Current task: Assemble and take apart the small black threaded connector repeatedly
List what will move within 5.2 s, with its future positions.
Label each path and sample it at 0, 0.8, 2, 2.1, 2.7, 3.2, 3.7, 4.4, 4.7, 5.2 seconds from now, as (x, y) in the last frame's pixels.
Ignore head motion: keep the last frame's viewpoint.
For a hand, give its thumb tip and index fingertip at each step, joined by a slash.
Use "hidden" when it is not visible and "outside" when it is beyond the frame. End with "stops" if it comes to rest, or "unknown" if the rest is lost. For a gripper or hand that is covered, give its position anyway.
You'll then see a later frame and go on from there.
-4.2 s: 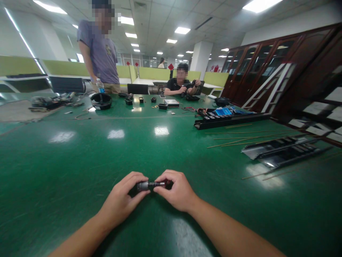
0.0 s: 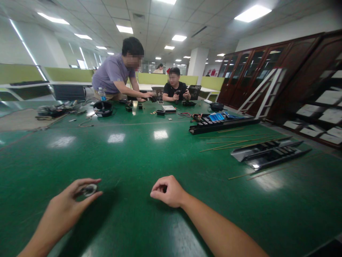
small black and silver threaded connector: (89, 190) (145, 185) (148, 190) (148, 191) (148, 189) stops
left hand: (101, 193)/(96, 182) (146, 190)/(145, 183) (148, 196)/(147, 188) (148, 197)/(147, 188) (148, 193)/(148, 187) stops
right hand: (150, 195)/(152, 195) (155, 191)/(151, 180) (152, 196)/(150, 188) (152, 196)/(150, 187) (153, 194)/(150, 188) (153, 193)/(151, 189) (154, 193)/(152, 189) stops

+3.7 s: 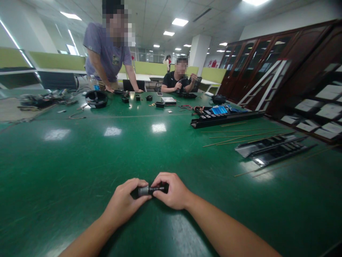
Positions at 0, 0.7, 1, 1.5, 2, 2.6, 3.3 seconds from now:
small black and silver threaded connector: (148, 190) (147, 189) (147, 190) (146, 189) (145, 186) (145, 184) (144, 183)
left hand: (148, 196)/(147, 187) (148, 196)/(146, 186) (148, 195)/(146, 186) (147, 195)/(145, 186) (146, 191)/(145, 183) (145, 189)/(143, 181) (144, 186)/(143, 178)
right hand: (155, 194)/(152, 190) (155, 193)/(153, 189) (154, 195)/(154, 190) (153, 192)/(155, 189) (155, 189)/(155, 187) (153, 188)/(156, 186) (155, 186)/(157, 184)

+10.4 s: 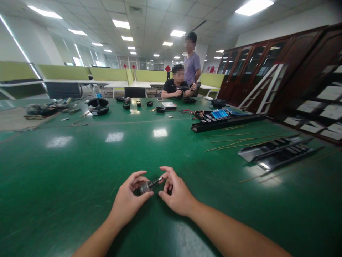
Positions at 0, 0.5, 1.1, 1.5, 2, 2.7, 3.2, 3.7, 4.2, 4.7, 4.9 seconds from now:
left hand: (152, 191)/(147, 174) (153, 191)/(153, 182) (155, 193)/(155, 184) (155, 194)/(155, 185) (155, 194)/(155, 185) (154, 193)/(154, 184) (154, 192)/(154, 183) (153, 192)/(153, 183) (153, 190)/(152, 181) stops
right hand: (162, 195)/(160, 170) (160, 196)/(156, 179) (158, 194)/(156, 189) (158, 193)/(155, 188) (158, 193)/(156, 189) (158, 192)/(157, 190) (157, 192)/(157, 190) (158, 191)/(158, 191) (159, 190)/(158, 189) (159, 190)/(158, 186) (160, 190)/(159, 186)

